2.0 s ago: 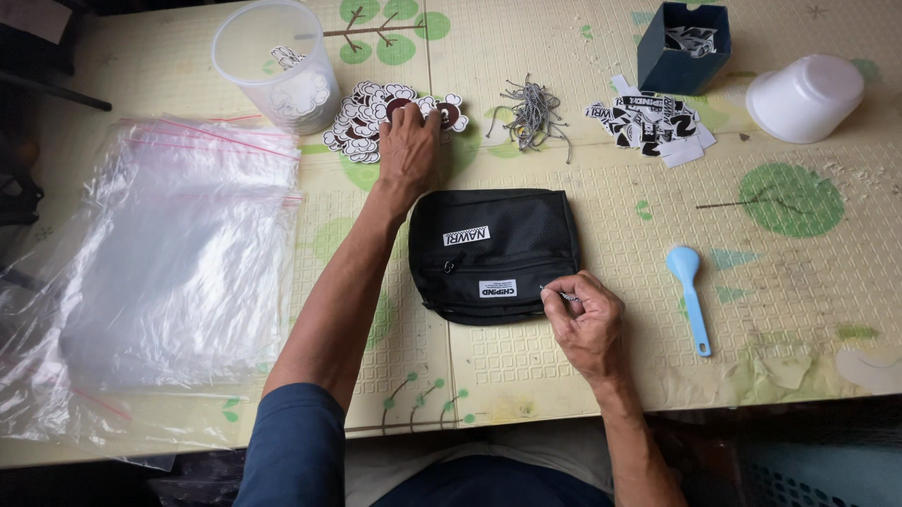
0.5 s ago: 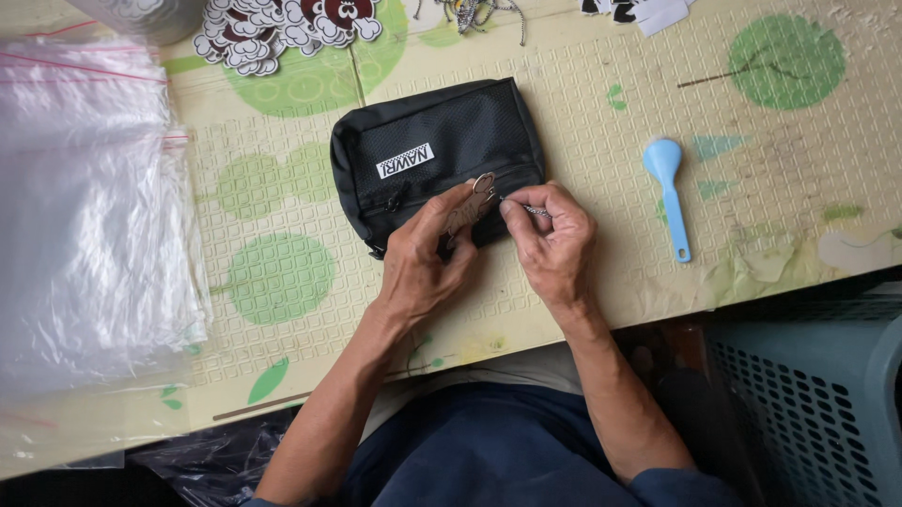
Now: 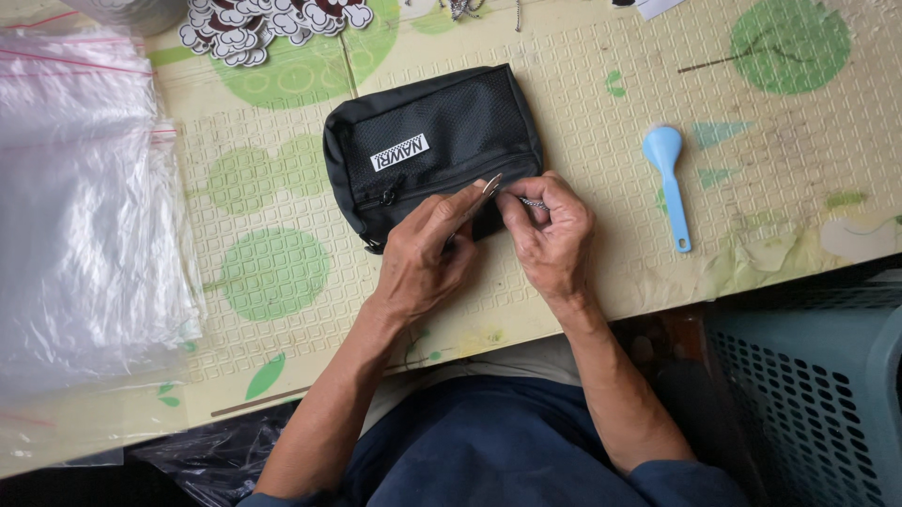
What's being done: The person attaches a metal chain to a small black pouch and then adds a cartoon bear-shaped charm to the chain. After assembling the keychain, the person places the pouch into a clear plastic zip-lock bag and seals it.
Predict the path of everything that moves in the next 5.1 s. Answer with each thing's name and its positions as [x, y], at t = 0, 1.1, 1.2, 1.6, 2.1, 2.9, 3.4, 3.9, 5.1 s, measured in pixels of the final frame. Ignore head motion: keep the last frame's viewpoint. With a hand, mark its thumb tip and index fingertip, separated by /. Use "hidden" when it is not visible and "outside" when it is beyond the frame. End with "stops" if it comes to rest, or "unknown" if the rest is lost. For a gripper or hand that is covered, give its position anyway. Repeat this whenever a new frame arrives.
brown and white cartoon charm tag: [474, 201] [489, 221] [488, 220] [489, 225] [489, 224] [484, 221] [484, 225] [485, 225] [480, 233]
thin gray tag cord: [530, 203] [532, 208] [531, 209] [529, 204] [522, 207] [509, 207] [519, 215] [515, 219] [507, 211]
left hand: [461, 229]/[486, 184] [486, 203]/[476, 164] [487, 200]/[480, 158] [489, 198]/[492, 180] [496, 202]/[496, 207] [485, 197]/[484, 194] [481, 199]/[486, 187] [491, 209]/[488, 177] [493, 202]/[479, 175]
right hand: [502, 194]/[506, 191] [509, 197]/[504, 198] [508, 197]/[505, 199] [522, 192]/[505, 194] [496, 202]/[502, 204] [514, 195]/[506, 201] [531, 196]/[509, 197] [512, 227]/[509, 200] [492, 212]/[500, 198]

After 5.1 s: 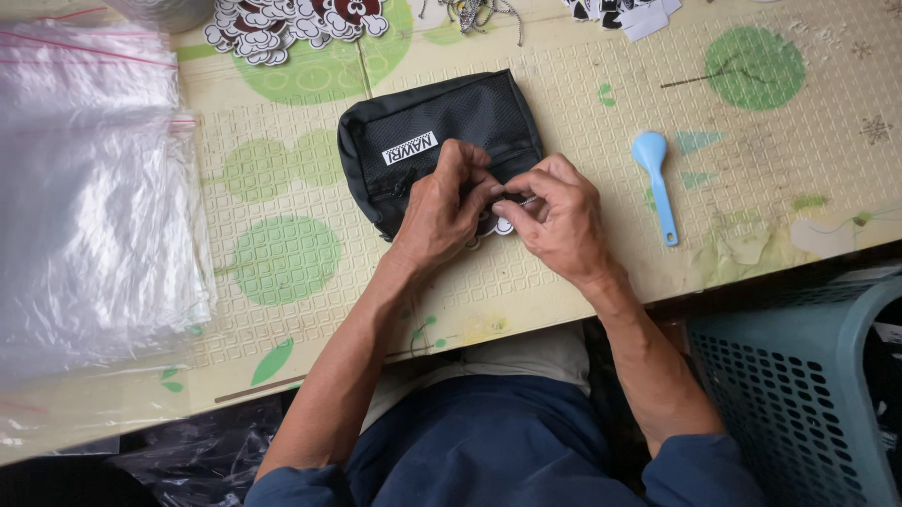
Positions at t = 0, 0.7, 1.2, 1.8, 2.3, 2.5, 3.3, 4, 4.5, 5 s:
thin gray tag cord: [513, 200] [527, 210] [520, 226] [517, 226] [521, 205] [516, 198] [502, 196] stops
right hand: [499, 201]/[507, 187] [545, 205]/[530, 203] [550, 222]/[517, 226] [540, 220]/[515, 221] [524, 199]/[522, 190] [517, 191]/[514, 185] [513, 192]/[512, 193] stops

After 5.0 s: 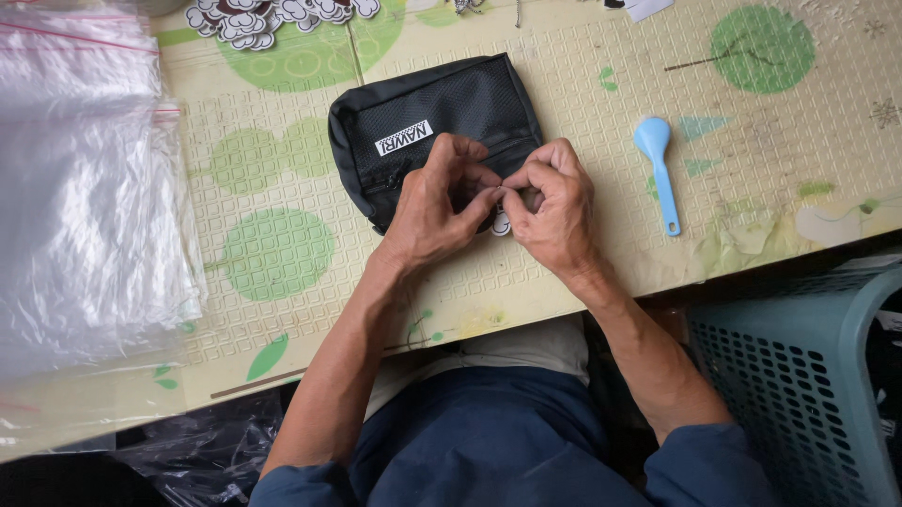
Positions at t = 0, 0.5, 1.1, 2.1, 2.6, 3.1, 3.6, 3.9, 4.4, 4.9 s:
left hand: [497, 195]/[486, 156] [489, 189]/[480, 148] [489, 186]/[476, 152] stops
right hand: [506, 186]/[506, 188] [509, 186]/[506, 186] [497, 191]/[500, 186] [501, 186]/[505, 192] [503, 187]/[506, 192] [533, 176]/[522, 171] [538, 207]/[524, 199] [513, 206]/[506, 205] [511, 204]/[505, 192] [514, 200]/[518, 206]

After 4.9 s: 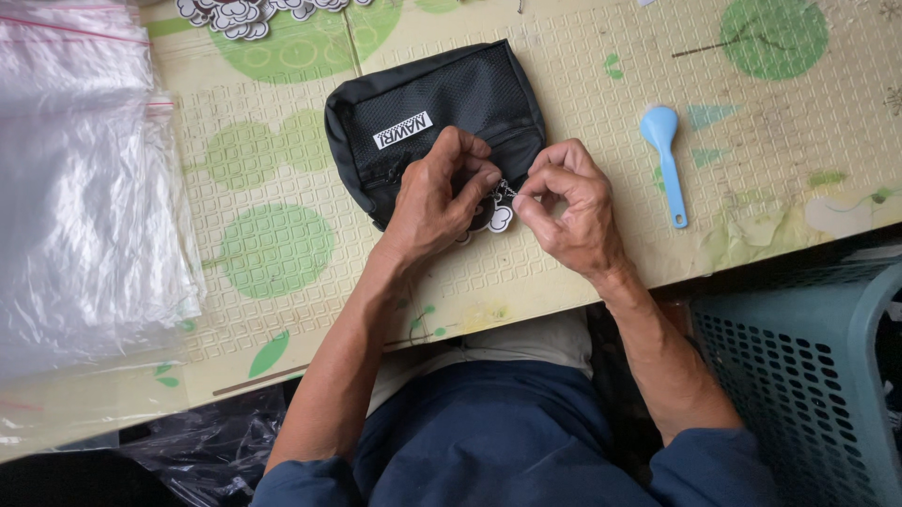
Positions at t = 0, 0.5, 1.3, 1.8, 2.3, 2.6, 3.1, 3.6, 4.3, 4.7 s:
thin gray tag cord: [510, 190] [508, 191] [504, 184] [497, 174] [494, 167] [494, 171] [500, 173] [504, 178] stops
left hand: [494, 174]/[487, 156] [496, 177]/[488, 157] [493, 188]/[493, 157] [491, 168]/[486, 149] [485, 168]/[471, 129] [490, 169]/[472, 127] [498, 180]/[475, 133] [503, 184]/[485, 123] [500, 186]/[482, 137] [500, 189]/[486, 141]
right hand: [518, 194]/[522, 200] [518, 194]/[517, 204] [511, 186]/[511, 192] [502, 168]/[508, 169] [502, 168]/[502, 170] [496, 173]/[496, 176] [502, 176]/[508, 176] [499, 182]/[509, 181] [509, 176]/[509, 180] [518, 170]/[517, 182]

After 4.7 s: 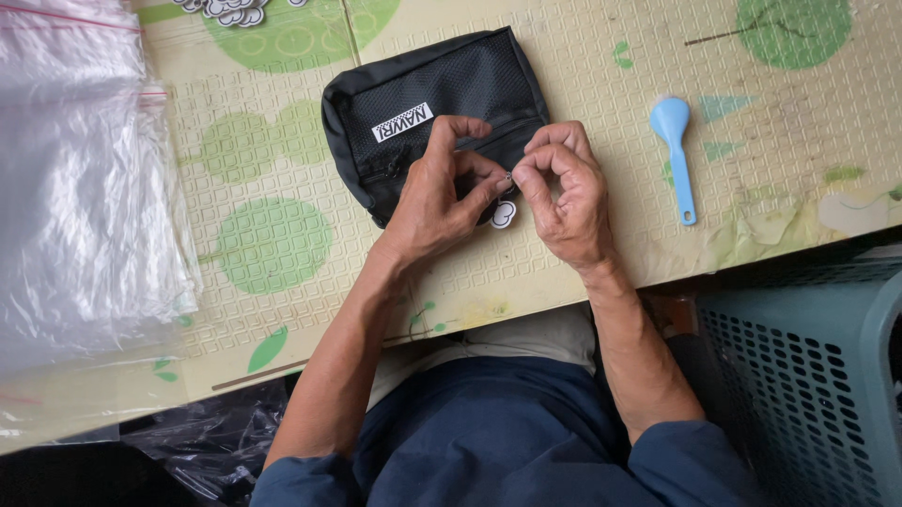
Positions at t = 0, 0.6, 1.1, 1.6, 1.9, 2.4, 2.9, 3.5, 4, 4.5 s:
brown and white cartoon charm tag: [485, 210] [486, 209] [487, 199] [484, 195] [486, 190] [478, 181] [477, 185] [506, 152] [505, 150] [494, 149]
thin gray tag cord: [510, 176] [503, 174] [523, 178] [516, 192] [518, 183] [523, 196] [520, 201] [530, 199] [495, 207] [517, 191]
left hand: [502, 184]/[488, 133] [501, 181]/[482, 127] [511, 206]/[494, 144] [510, 219]/[503, 169] [496, 199]/[489, 195] [398, 142]/[439, 105] [503, 233]/[486, 130] [515, 206]/[514, 190] [511, 199]/[510, 193] [500, 192]/[499, 182]
right hand: [521, 165]/[519, 176] [510, 174]/[502, 167] [555, 149]/[545, 157] [548, 167]/[534, 182] [580, 162]/[563, 176] [559, 180]/[546, 201] [556, 182]/[545, 200] [562, 185]/[545, 197] [480, 234]/[476, 243] [544, 168]/[534, 185]

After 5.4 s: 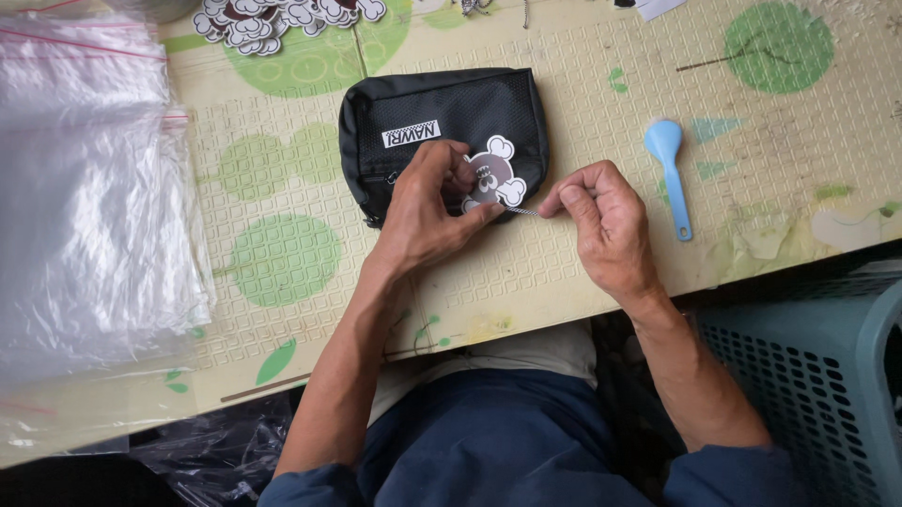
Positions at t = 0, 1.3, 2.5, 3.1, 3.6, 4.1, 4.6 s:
brown and white cartoon charm tag: [488, 177] [499, 160] [496, 161] [493, 171] stops
thin gray tag cord: [521, 211] [502, 125] [492, 127] stops
left hand: [494, 209]/[468, 181] [499, 199]/[505, 172] [521, 211]/[511, 163] [527, 217]/[517, 153] [531, 218]/[517, 145] [527, 215]/[510, 149] [522, 210]/[500, 146]
right hand: [567, 183]/[559, 198] [495, 115]/[498, 118] [475, 112]/[468, 79] outside outside outside outside

